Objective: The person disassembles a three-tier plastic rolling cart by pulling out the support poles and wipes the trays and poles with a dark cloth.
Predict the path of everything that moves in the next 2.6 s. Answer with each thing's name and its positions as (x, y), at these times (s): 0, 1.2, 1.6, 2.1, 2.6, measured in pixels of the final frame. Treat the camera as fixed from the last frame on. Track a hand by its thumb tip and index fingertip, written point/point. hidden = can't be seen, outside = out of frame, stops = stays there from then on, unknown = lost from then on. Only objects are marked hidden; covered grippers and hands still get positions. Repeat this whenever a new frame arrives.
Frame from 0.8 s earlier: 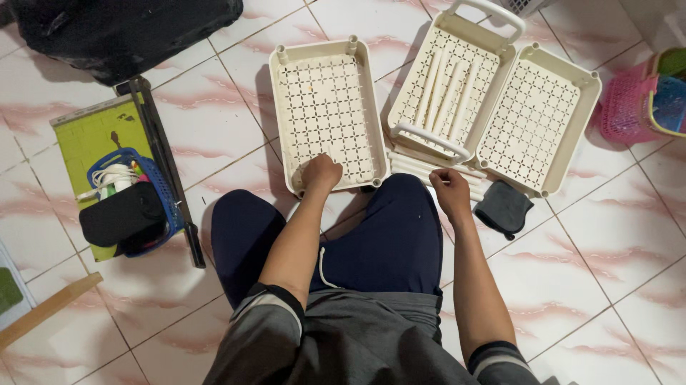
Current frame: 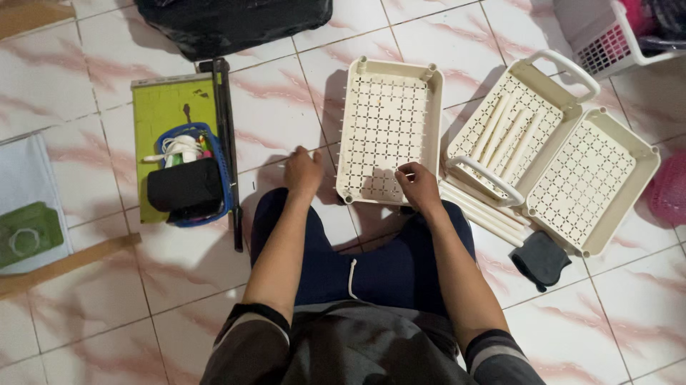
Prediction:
cream perforated cart tray with wheels: (390, 133) (354, 111) (347, 124) (345, 141) (350, 139)
dark gray cloth: (539, 260) (513, 212) (458, 162) (403, 128) (360, 113)
left hand: (319, 151)/(306, 153) (361, 171)/(360, 173) (290, 131)/(258, 126) (289, 138)/(260, 134) (279, 138)/(282, 132)
right hand: (397, 173)/(401, 169) (511, 211)/(514, 205) (453, 166)/(464, 160) (406, 129)/(417, 120) (367, 122)/(370, 109)

